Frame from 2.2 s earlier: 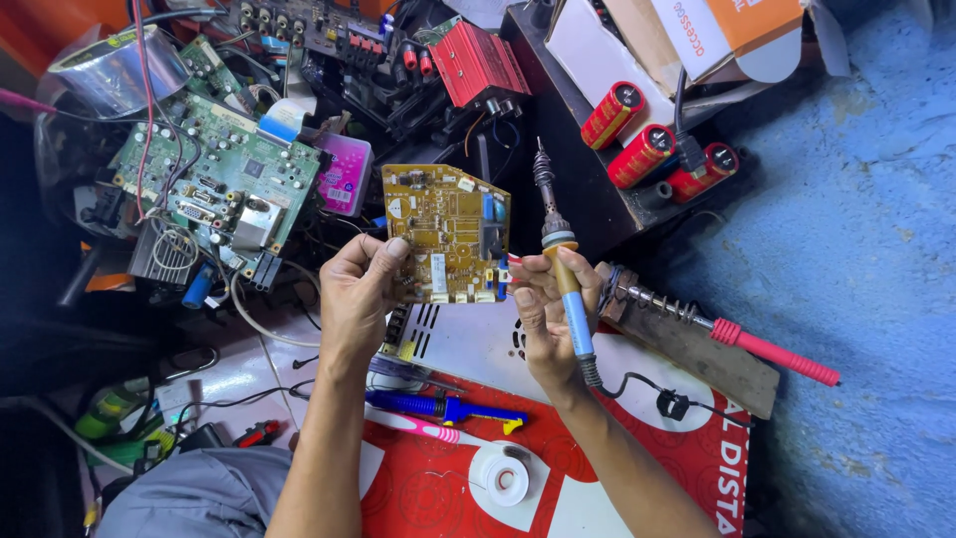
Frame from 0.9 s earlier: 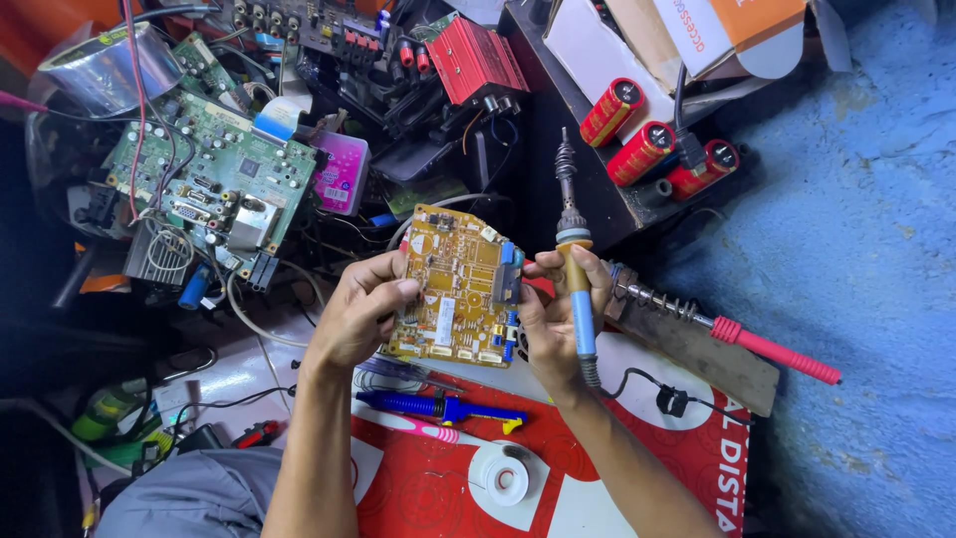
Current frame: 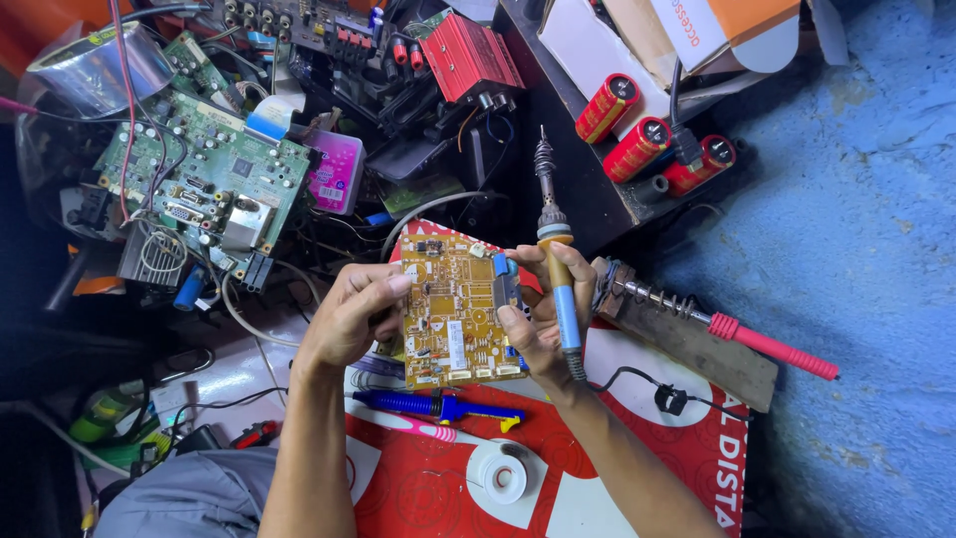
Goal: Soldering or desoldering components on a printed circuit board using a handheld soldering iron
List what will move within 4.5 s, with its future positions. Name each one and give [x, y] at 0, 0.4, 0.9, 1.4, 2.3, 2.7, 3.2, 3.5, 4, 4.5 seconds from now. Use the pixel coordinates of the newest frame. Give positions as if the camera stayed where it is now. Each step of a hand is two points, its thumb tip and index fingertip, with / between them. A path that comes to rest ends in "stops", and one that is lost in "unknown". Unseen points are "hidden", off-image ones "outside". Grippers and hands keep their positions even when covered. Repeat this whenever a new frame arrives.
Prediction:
yellow-green printed circuit board: [460, 311] [456, 320] [456, 322] [455, 320] [448, 315] [449, 315] [447, 317] [448, 325] [443, 331] [448, 312]
left hand: [408, 280]/[407, 313] [400, 269]/[401, 283] [403, 270]/[402, 283] [408, 265]/[405, 280] [412, 267]/[413, 276] [414, 267]/[415, 275] [414, 254]/[423, 267] [415, 258]/[424, 269] [418, 259]/[427, 267] [412, 256]/[417, 266]
right hand: [497, 311]/[554, 248] [492, 316]/[548, 249] [504, 310]/[552, 249] [509, 303]/[552, 247] [501, 304]/[544, 248] [500, 304]/[545, 247] [517, 310]/[557, 257] [527, 307]/[554, 256] [520, 303]/[549, 253] [516, 293]/[548, 250]

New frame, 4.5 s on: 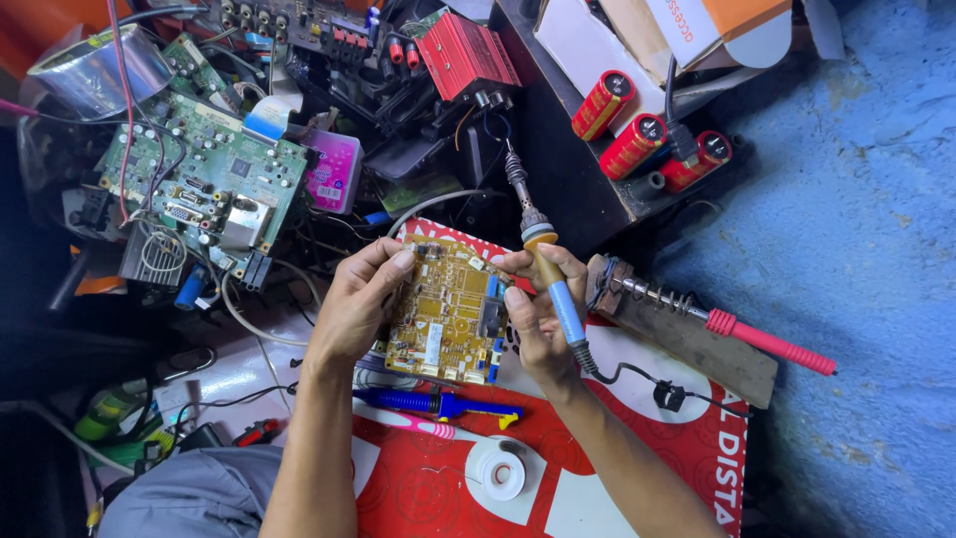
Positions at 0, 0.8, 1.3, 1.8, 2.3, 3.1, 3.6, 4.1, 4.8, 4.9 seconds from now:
yellow-green printed circuit board: [445, 309] [432, 294] [434, 296] [436, 304] [430, 289] [437, 271] [433, 260] [434, 253] [440, 244] [443, 243]
left hand: [409, 254]/[414, 265] [386, 249]/[393, 250] [382, 239]/[391, 245] [392, 238]/[402, 245] [374, 251]/[380, 245] [379, 265]/[392, 235] [374, 266]/[372, 214] [373, 264]/[370, 216] [360, 243]/[369, 237] [349, 238]/[370, 233]
right hand: [512, 291]/[543, 247] [508, 295]/[539, 249] [502, 292]/[535, 246] [501, 298]/[532, 246] [496, 306]/[532, 246] [500, 304]/[549, 238] [472, 315]/[546, 244] [464, 314]/[545, 247] [466, 299]/[539, 250] [466, 298]/[540, 249]

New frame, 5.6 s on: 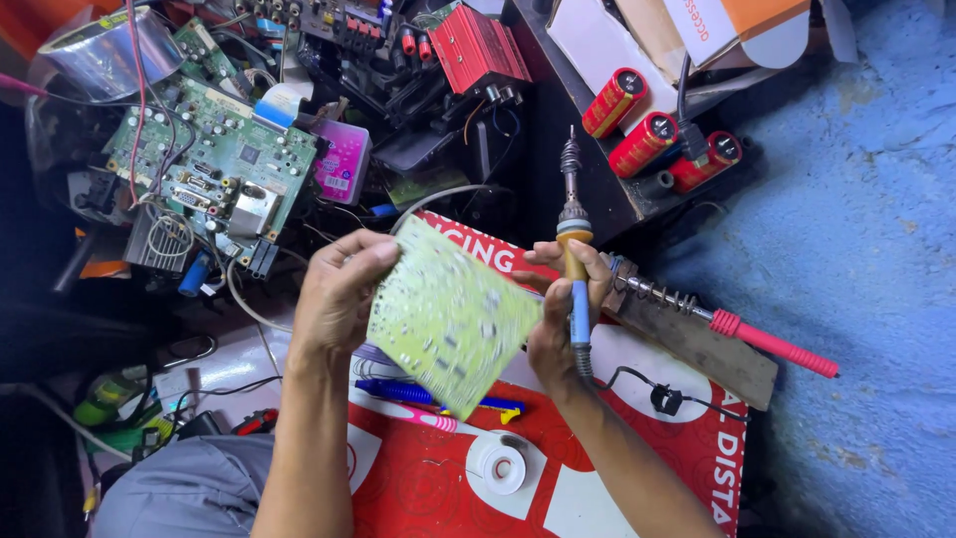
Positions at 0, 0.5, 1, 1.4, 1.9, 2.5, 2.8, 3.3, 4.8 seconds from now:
yellow-green printed circuit board: [451, 315] [497, 363] [499, 377] [496, 365] [470, 340] [469, 338] [461, 319] [470, 316] [474, 323]
soldering iron with blue and yellow handle: [575, 253] [549, 253] [550, 253] [543, 247] [531, 246] [533, 245] [545, 242] [546, 265] [571, 292]
left hand: [393, 248]/[398, 245] [454, 290]/[464, 285] [464, 305]/[472, 290] [463, 307]/[467, 289] [435, 278]/[438, 266] [432, 278]/[433, 266] [417, 259]/[416, 246] [420, 272]/[419, 250] [417, 304]/[420, 259]
right hand: [567, 285]/[574, 244] [540, 304]/[549, 251] [562, 337]/[556, 252] [548, 327]/[545, 242] [516, 328]/[532, 243] [523, 314]/[536, 240] [557, 285]/[551, 235] [557, 278]/[561, 246] [597, 282]/[566, 278]

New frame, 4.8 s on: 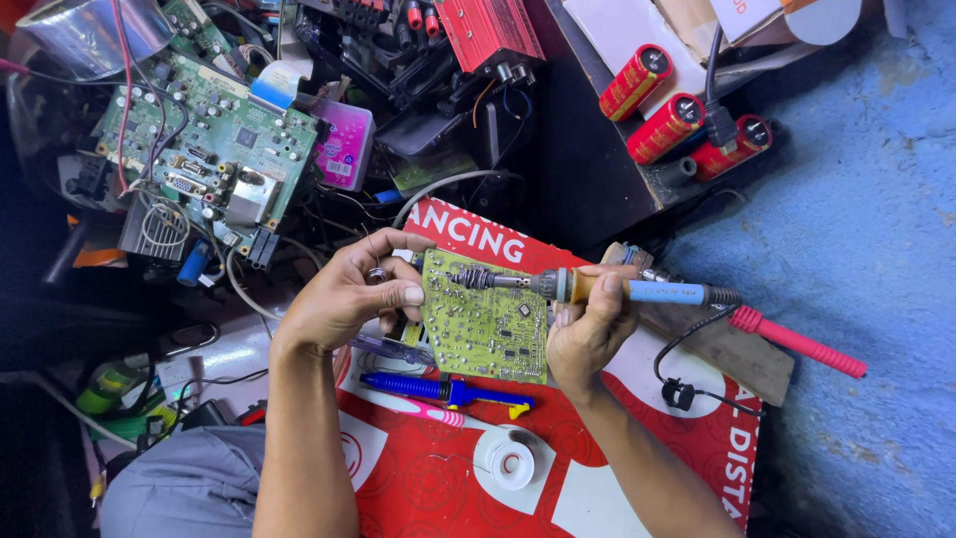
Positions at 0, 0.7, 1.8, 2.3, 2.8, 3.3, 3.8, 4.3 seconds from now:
soldering iron with blue and yellow handle: [586, 285] [579, 309] [572, 267] stops
thin piece of solder wire: hidden hidden hidden hidden [351, 313] [410, 281] stops
left hand: [423, 296]/[427, 248] [423, 299]/[425, 250] [429, 305]/[421, 261] [395, 243]/[409, 237] [387, 254]/[383, 260] [396, 281]/[394, 281] stops
right hand: [614, 276]/[580, 270] [579, 300]/[565, 297] [578, 246]/[578, 247] [572, 249]/[571, 251] stops

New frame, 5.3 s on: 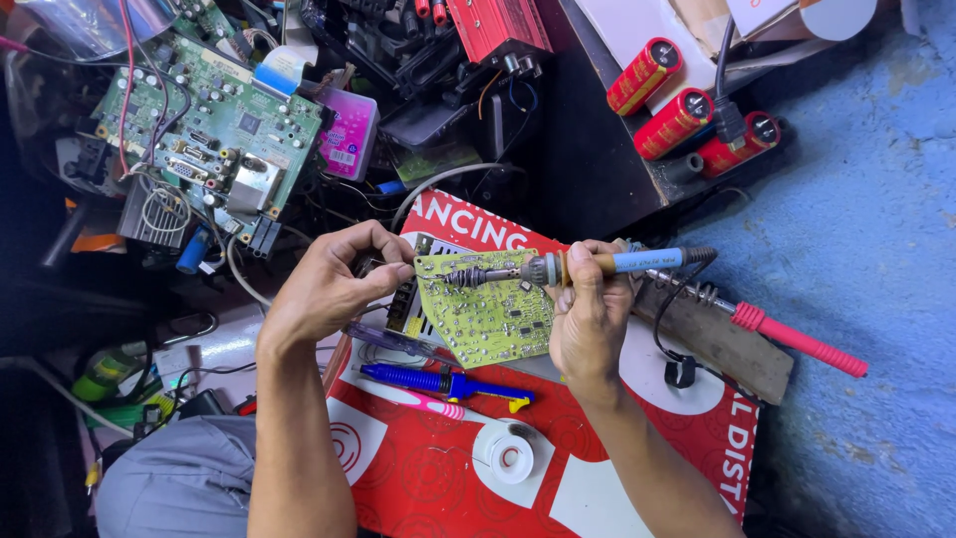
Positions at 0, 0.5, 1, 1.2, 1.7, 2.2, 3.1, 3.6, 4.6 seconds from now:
right hand: [579, 244]/[578, 250] [580, 244]/[577, 251] [582, 242]/[577, 248] [579, 243]/[577, 247] [578, 243]/[576, 250] [581, 244]/[576, 251] [573, 253]/[568, 259] [570, 252]/[560, 261] [571, 258]/[562, 264]

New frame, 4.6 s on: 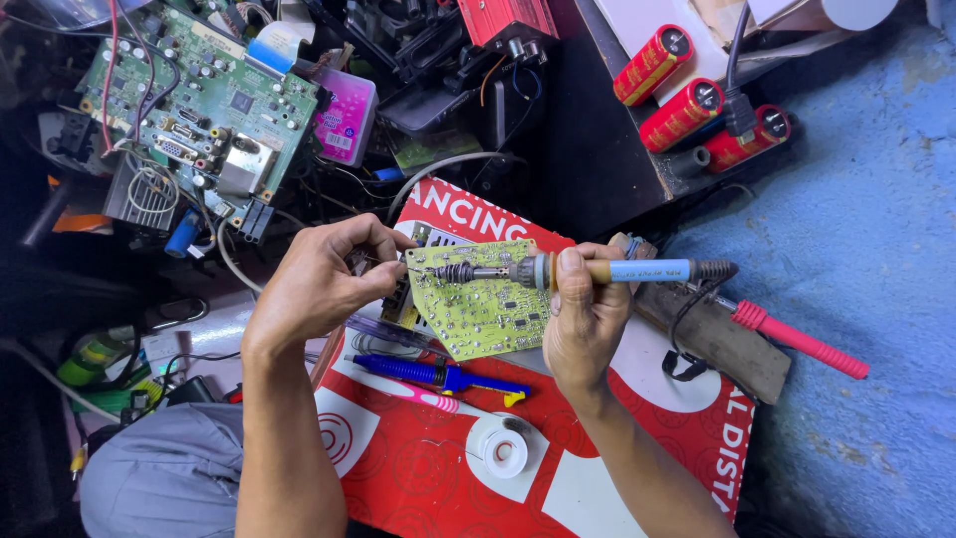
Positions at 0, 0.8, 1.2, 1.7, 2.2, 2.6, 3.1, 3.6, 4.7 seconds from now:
thin piece of solder wire: [411, 269] [411, 268] [400, 249] [401, 250] [396, 239] [380, 230] [401, 245] [399, 239] [408, 266]
left hand: [400, 271]/[394, 270] [404, 264]/[397, 264] [389, 246]/[389, 248] [395, 245]/[391, 242] [381, 229]/[386, 231] [379, 228]/[387, 231] [393, 241]/[389, 242] [390, 230]/[396, 241] [397, 260]/[392, 263]

